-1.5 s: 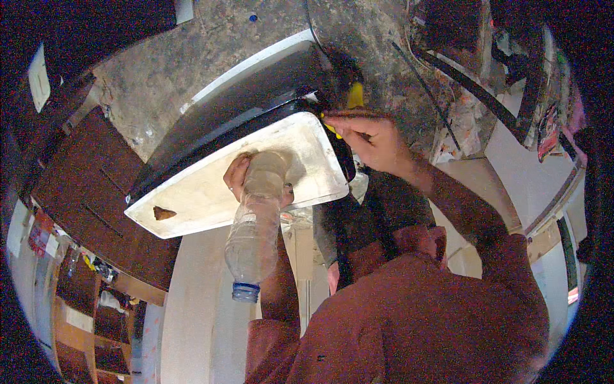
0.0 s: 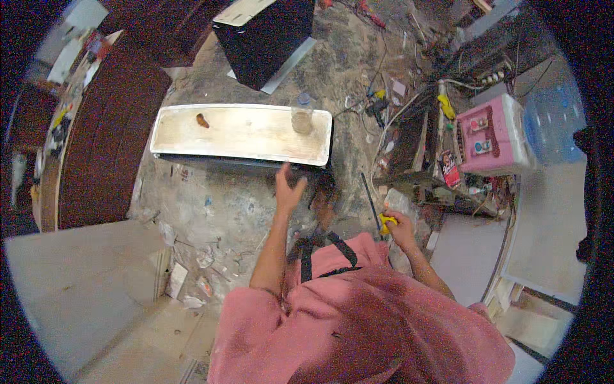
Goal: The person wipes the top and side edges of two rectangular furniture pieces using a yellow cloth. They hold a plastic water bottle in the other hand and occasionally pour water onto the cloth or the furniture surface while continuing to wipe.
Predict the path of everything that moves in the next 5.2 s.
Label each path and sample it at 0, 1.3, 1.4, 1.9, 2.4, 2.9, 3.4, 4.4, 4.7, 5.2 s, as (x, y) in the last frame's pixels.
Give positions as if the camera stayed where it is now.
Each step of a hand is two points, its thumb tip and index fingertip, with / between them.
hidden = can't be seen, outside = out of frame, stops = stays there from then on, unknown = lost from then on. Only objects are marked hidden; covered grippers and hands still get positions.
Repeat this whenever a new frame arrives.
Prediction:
clear plastic water bottle: (302, 116) (302, 116) (302, 116) (302, 116) (302, 116) (302, 116) (302, 116) (127, 192) (90, 204) (80, 167)
yellow cloth: (387, 224) (316, 181) (328, 177) (313, 231) (326, 283) (287, 313) (282, 294) (125, 178) (92, 192) (93, 157)
left hand: (305, 180)/(287, 164) (320, 175)/(310, 180) (328, 173)/(319, 178) (320, 228)/(308, 231) (320, 286)/(317, 291) (279, 316)/(279, 317) (277, 296)/(278, 295) (139, 203)/(123, 177) (104, 207)/(96, 191) (94, 177)/(94, 158)
right hand: (388, 223)/(385, 216) (418, 164)/(413, 158) (417, 164)/(411, 160) (388, 158)/(384, 156) (383, 174)/(383, 173) (332, 130)/(333, 109) (304, 97)/(309, 77) (118, 194)/(117, 180) (85, 197)/(85, 188) (97, 162)/(101, 159)

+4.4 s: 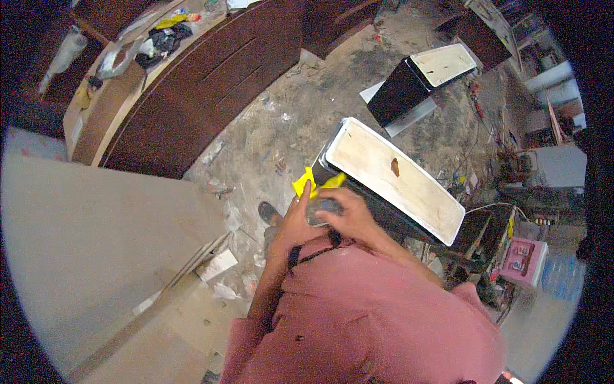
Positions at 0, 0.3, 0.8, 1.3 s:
clear plastic water bottle: (323, 211) (244, 194) (239, 125) (274, 55)
yellow cloth: (310, 184) (236, 169) (248, 117) (280, 67)
left hand: (327, 226)/(308, 182) (263, 206)/(248, 173) (251, 151)/(253, 121) (269, 88)/(280, 71)
right hand: (322, 213)/(323, 194) (249, 186)/(245, 167) (257, 130)/(256, 126) (285, 76)/(283, 77)

